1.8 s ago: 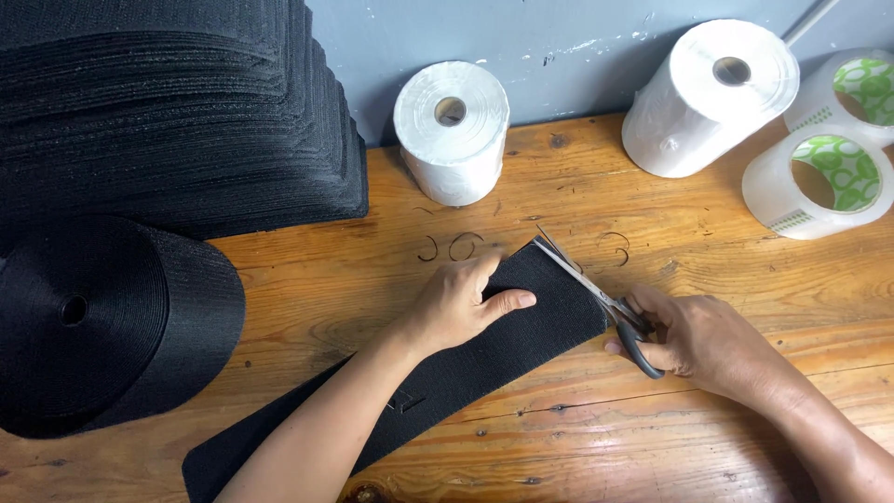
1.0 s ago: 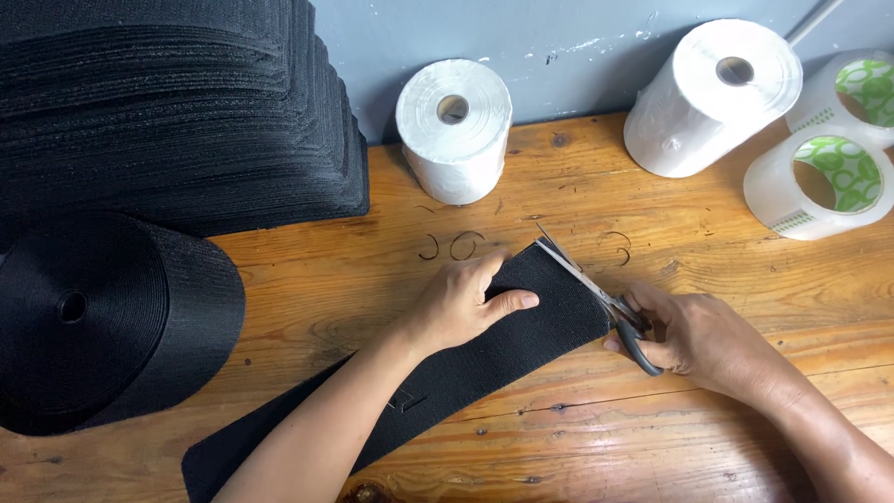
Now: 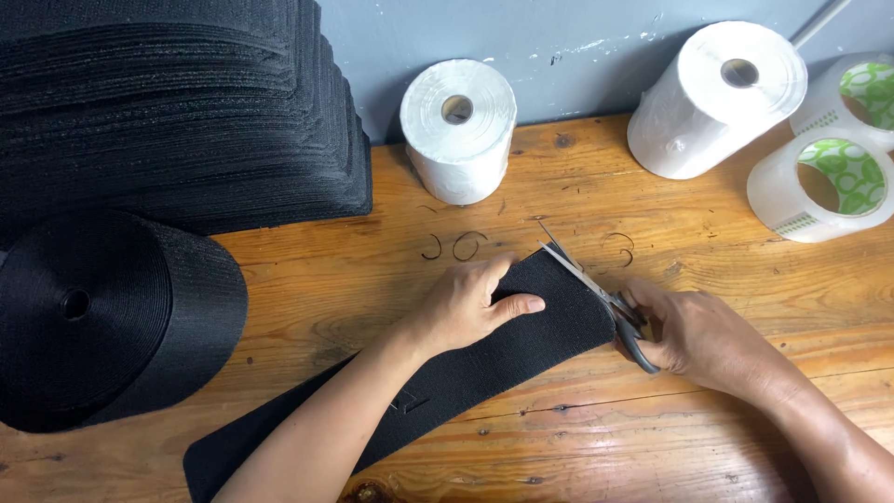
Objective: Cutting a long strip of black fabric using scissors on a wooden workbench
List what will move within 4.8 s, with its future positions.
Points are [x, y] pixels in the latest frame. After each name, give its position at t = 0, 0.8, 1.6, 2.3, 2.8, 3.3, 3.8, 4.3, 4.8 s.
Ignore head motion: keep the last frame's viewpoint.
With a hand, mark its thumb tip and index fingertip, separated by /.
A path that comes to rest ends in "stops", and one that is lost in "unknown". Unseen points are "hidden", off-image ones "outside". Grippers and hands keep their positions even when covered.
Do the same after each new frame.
black-handled scissors: [608, 298] [607, 295] [609, 295] [608, 303] [608, 303] [606, 301] [606, 300] [604, 298] [626, 268]
left hand: [539, 303]/[517, 278] [540, 303]/[518, 281] [545, 308]/[516, 292] [545, 309]/[516, 291] [545, 308]/[512, 293] [545, 308]/[518, 289] [545, 307]/[520, 290] [547, 308]/[522, 289] [549, 309]/[506, 298]
right hand: [620, 341]/[636, 327] [627, 337]/[634, 325] [627, 338]/[629, 323] [623, 348]/[632, 331] [629, 347]/[629, 332] [628, 342]/[631, 329] [626, 340]/[625, 329] [617, 334]/[635, 334] [618, 310]/[627, 298]

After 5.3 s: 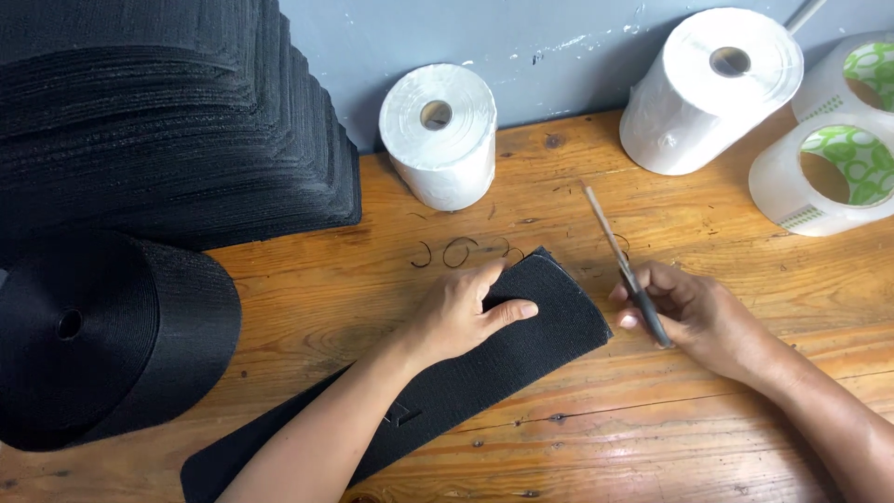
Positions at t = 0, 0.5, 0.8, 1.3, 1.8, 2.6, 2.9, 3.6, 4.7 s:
black-handled scissors: [627, 275] [614, 279] [606, 274] [595, 264] [600, 267] [622, 271] [596, 272] [598, 268] [601, 281]
left hand: [532, 307]/[508, 291] [536, 307]/[512, 290] [539, 304]/[509, 300] [540, 302]/[510, 302] [542, 302]/[511, 304] [535, 311]/[527, 300] [543, 306]/[527, 304] [536, 285]/[508, 305] [541, 299]/[505, 294]
right hand: [621, 322]/[620, 304] [593, 326]/[601, 310] [590, 316]/[597, 305] [580, 295]/[592, 296] [580, 296]/[592, 299] [615, 317]/[627, 308] [584, 301]/[598, 302] [584, 295]/[597, 300] [590, 316]/[620, 317]

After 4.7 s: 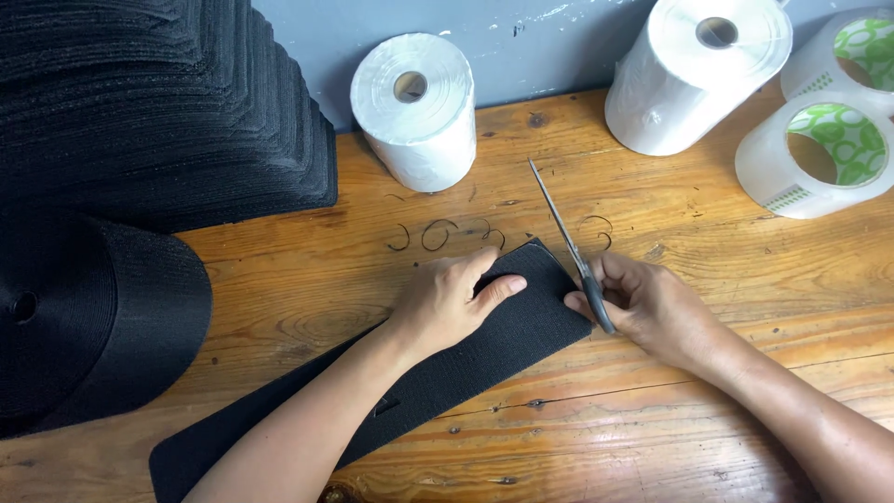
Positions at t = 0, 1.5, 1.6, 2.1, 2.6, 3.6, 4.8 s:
black-handled scissors: [583, 265] [598, 297] [600, 297] [599, 293] [610, 283] [602, 289] [604, 274]
right hand: [570, 302]/[601, 303] [604, 340]/[638, 344] [606, 343]/[637, 345] [602, 346]/[635, 339] [619, 332]/[620, 321] [607, 342]/[630, 322] [600, 315]/[612, 318]

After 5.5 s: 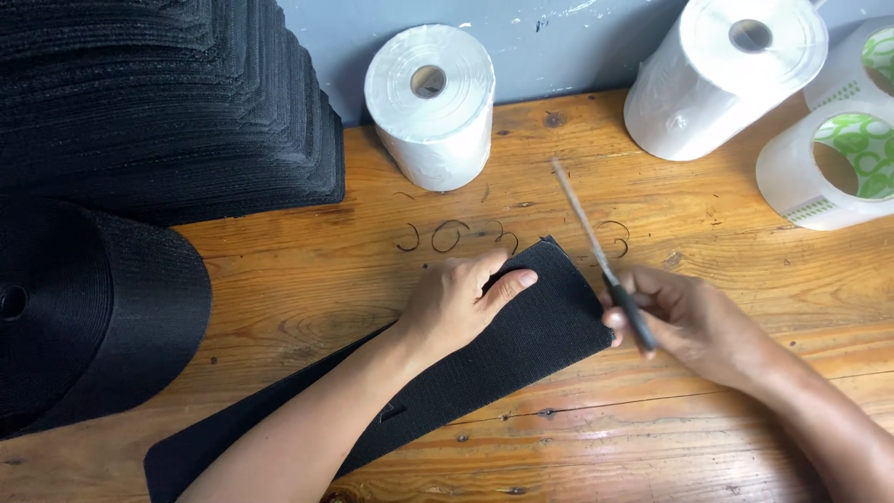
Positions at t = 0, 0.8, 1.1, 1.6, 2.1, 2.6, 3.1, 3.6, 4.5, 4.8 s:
black-handled scissors: [608, 271] [611, 273] [627, 269] [607, 289] [646, 240] [623, 276] [605, 300] [593, 306] [582, 296] [583, 293]
long black fabric strip: [422, 386] [422, 386] [424, 385] [422, 385] [414, 379] [410, 378] [389, 361] [379, 357] stops
left hand: [530, 279]/[489, 288] [527, 275]/[489, 288] [525, 272]/[487, 288] [527, 276]/[490, 285] [533, 302]/[495, 272] [531, 298]/[491, 272] [498, 262]/[482, 239] [487, 253]/[479, 221] [488, 256]/[474, 220] [488, 254]/[471, 215]
right hand: [606, 320]/[628, 331] [610, 318]/[632, 329] [622, 323]/[634, 318] [599, 330]/[625, 344] [646, 279]/[641, 291] [621, 328]/[640, 317] [604, 355]/[614, 337] [589, 360]/[598, 343] [585, 352]/[580, 367] [585, 349]/[580, 365]

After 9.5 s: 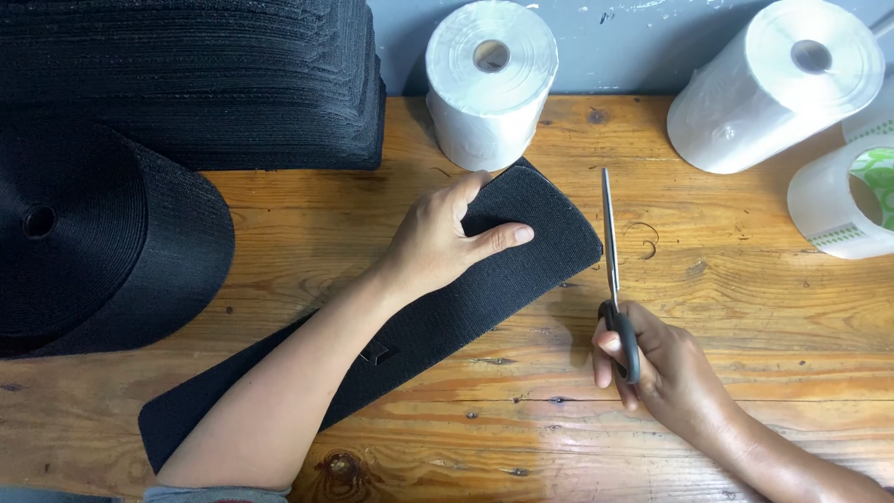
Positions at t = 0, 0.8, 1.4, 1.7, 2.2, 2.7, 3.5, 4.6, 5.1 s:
left hand: [526, 231]/[513, 187] [527, 231]/[511, 191] [526, 230]/[511, 186] [526, 230]/[514, 180] [527, 232]/[505, 198] [527, 231]/[504, 205] [526, 232]/[501, 206] [529, 235]/[508, 209] [529, 232]/[523, 184]
right hand: [604, 333]/[608, 354] [604, 341]/[594, 356] [607, 341]/[593, 352] [605, 340]/[595, 353] [603, 338]/[594, 354] [608, 345]/[594, 367] [607, 342]/[596, 357] [604, 340]/[597, 356] [607, 343]/[593, 346]

